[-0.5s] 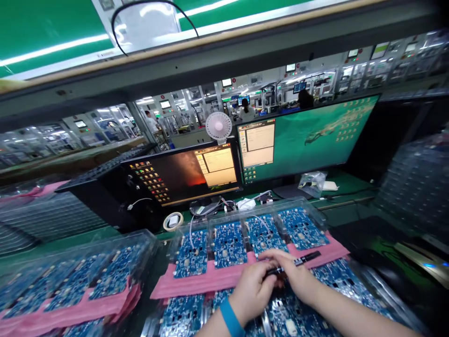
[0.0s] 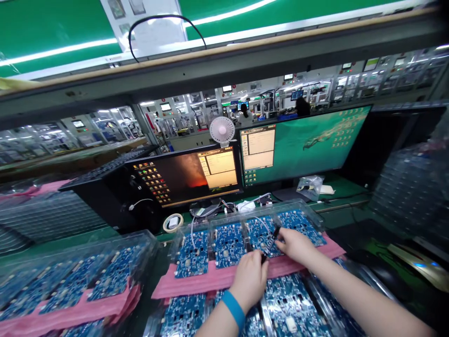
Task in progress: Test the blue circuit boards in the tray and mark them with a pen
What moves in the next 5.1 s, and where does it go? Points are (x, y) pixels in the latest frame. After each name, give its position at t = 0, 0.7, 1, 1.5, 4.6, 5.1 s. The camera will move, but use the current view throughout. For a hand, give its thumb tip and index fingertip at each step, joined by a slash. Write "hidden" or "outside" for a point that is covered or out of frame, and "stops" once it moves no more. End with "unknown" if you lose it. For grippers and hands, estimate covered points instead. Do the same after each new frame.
black pen cap: (264, 257) (265, 260) (264, 260) (264, 260) (263, 261) (248, 274)
long kinked white test cable: (255, 220) (262, 217) (275, 200) (278, 220) (266, 223) (266, 223)
left hand: (265, 263)/(265, 261) (265, 266)/(265, 261) (266, 266)/(265, 259) (266, 265)/(265, 257) (264, 267)/(266, 264) (305, 331)/(289, 310)
right hand: (278, 242)/(274, 235) (267, 232)/(273, 234) (293, 214)/(293, 217) (310, 223)/(313, 228) unknown

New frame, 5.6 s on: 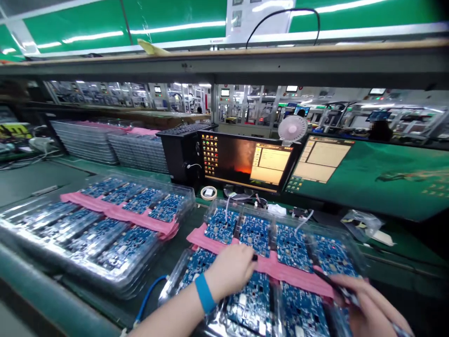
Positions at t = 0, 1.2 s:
black pen cap: (255, 257) (230, 248)
left hand: (256, 265)/(252, 262) (231, 251)/(231, 250)

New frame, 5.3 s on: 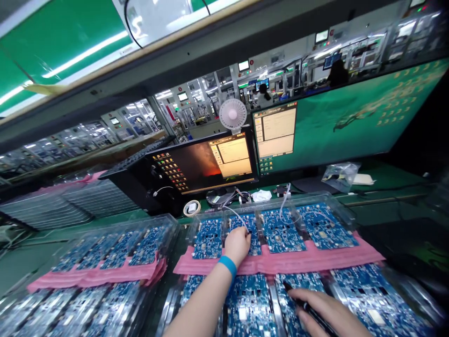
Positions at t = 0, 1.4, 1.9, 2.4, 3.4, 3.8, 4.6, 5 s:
black marker pen: hidden hidden hidden (384, 305) (365, 233) (393, 264) (345, 284) (302, 245)
black pen cap: (249, 231) hidden hidden (317, 296) (318, 289) (308, 270) (312, 283) (290, 253)

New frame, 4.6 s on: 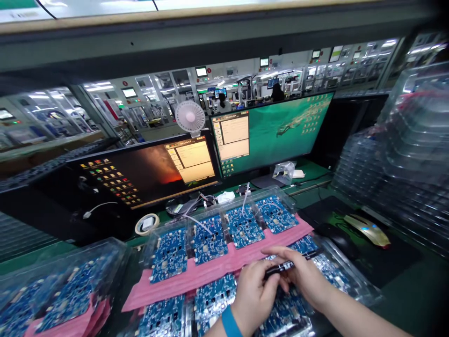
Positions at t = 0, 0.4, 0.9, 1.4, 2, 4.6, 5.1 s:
black marker pen: (293, 263) (262, 239) (262, 242) (262, 242) (263, 242) (258, 250) (303, 293)
black pen cap: (271, 271) (252, 251) (256, 249) (256, 250) (256, 250) (251, 257) (266, 300)
long kinked white test cable: (245, 213) (245, 213) (245, 211) (252, 209) (276, 216) (271, 228) (271, 228)
left hand: (275, 276)/(281, 267) (256, 253)/(258, 249) (256, 253)/(257, 250) (256, 253)/(257, 254) (258, 253)/(257, 251) (254, 259)/(252, 256) (271, 320)/(266, 300)
right hand: (282, 249)/(264, 252) (284, 218)/(282, 212) (279, 210)/(284, 211) (288, 207)/(292, 211) (324, 252)/(331, 260) unknown

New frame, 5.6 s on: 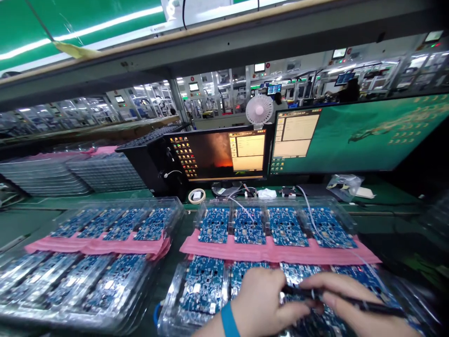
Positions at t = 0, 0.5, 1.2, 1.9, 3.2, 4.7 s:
black marker pen: (347, 301) (263, 229) (280, 231) (284, 242) (270, 260) (275, 267)
black pen cap: (289, 290) (273, 269) (257, 249) (262, 250) hidden hidden
white test cable: (243, 207) (243, 207) (243, 207) (243, 207) (244, 203) (251, 232)
left hand: (302, 303)/(283, 291) (253, 260)/(253, 259) (256, 253)/(256, 250) (262, 255)/(265, 248) (257, 223)/(251, 223) (265, 285)/(262, 291)

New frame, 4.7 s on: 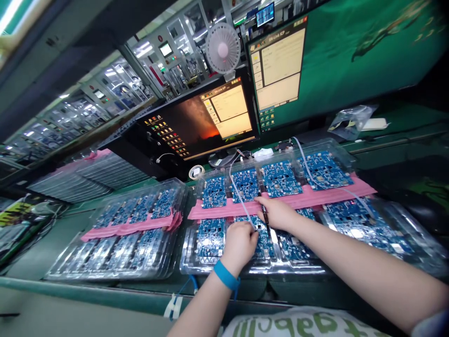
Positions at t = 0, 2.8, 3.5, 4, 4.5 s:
black marker pen: (266, 218) hidden (421, 250) (394, 261) (263, 257)
black pen cap: hidden hidden (262, 256) (237, 259) (227, 266)
left hand: (257, 233)/(254, 238) (292, 287)/(282, 274) (265, 262)/(266, 253) (239, 264)/(241, 249) (230, 269)/(231, 260)
right hand: (260, 212)/(254, 199) (337, 295)/(305, 272) (384, 233)/(389, 245) (351, 242)/(348, 242) (255, 257)/(254, 258)

